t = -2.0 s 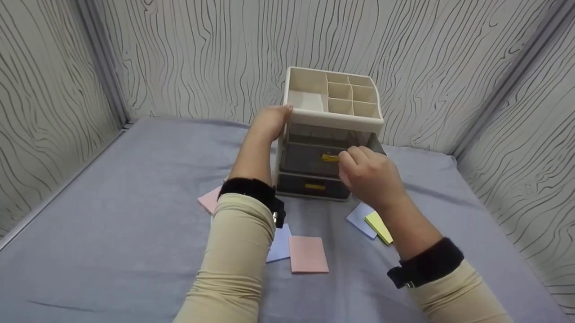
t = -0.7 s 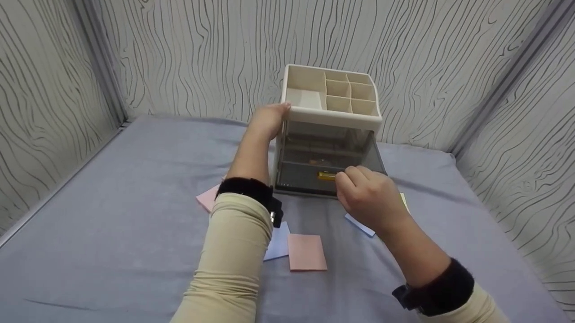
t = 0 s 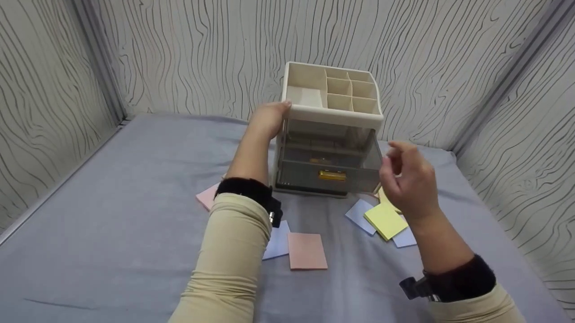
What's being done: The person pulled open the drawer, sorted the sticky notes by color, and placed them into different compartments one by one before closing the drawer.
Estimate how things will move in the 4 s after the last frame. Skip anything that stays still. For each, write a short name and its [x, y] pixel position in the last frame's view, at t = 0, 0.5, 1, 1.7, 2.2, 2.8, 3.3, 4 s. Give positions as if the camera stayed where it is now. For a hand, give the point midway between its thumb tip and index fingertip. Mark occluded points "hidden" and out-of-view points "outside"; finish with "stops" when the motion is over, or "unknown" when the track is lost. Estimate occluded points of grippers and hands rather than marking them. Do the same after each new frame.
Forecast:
yellow sticky note pad: [385, 221] [385, 221] [385, 221] [381, 221] [381, 219] [404, 183] [401, 134] [351, 143]
right hand: [394, 161] [401, 173] [393, 209] [392, 221] [394, 214] [420, 176] [426, 131] [372, 137]

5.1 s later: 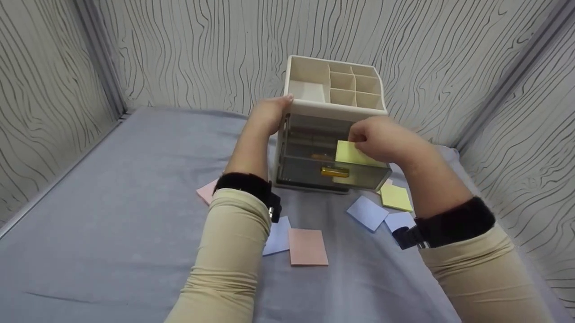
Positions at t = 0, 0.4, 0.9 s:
yellow sticky note pad: [358, 161] [351, 163] [348, 168]

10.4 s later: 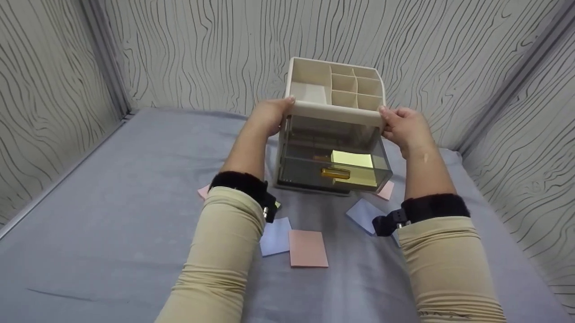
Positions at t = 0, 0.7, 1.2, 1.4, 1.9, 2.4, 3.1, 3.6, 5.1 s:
yellow sticky note pad: [277, 205] [277, 205] [277, 205] [277, 205] [261, 209] [258, 210] [250, 193] [251, 155] [309, 145]

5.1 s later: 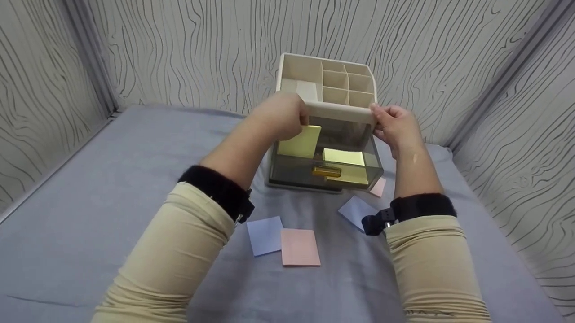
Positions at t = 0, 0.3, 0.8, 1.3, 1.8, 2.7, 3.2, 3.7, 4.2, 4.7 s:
yellow sticky note pad: [299, 143] [300, 148] [302, 159] [302, 164] [301, 166] [296, 163] stops
yellow sticky note pad: [223, 187] [223, 187] [223, 187] [223, 187] [223, 187] [223, 187] [223, 187] [237, 186] [234, 188] [232, 188]
left hand: [302, 136] [303, 137] [306, 142] [308, 149] [307, 152] [282, 118] [252, 170] [245, 188] [240, 190] [244, 184]

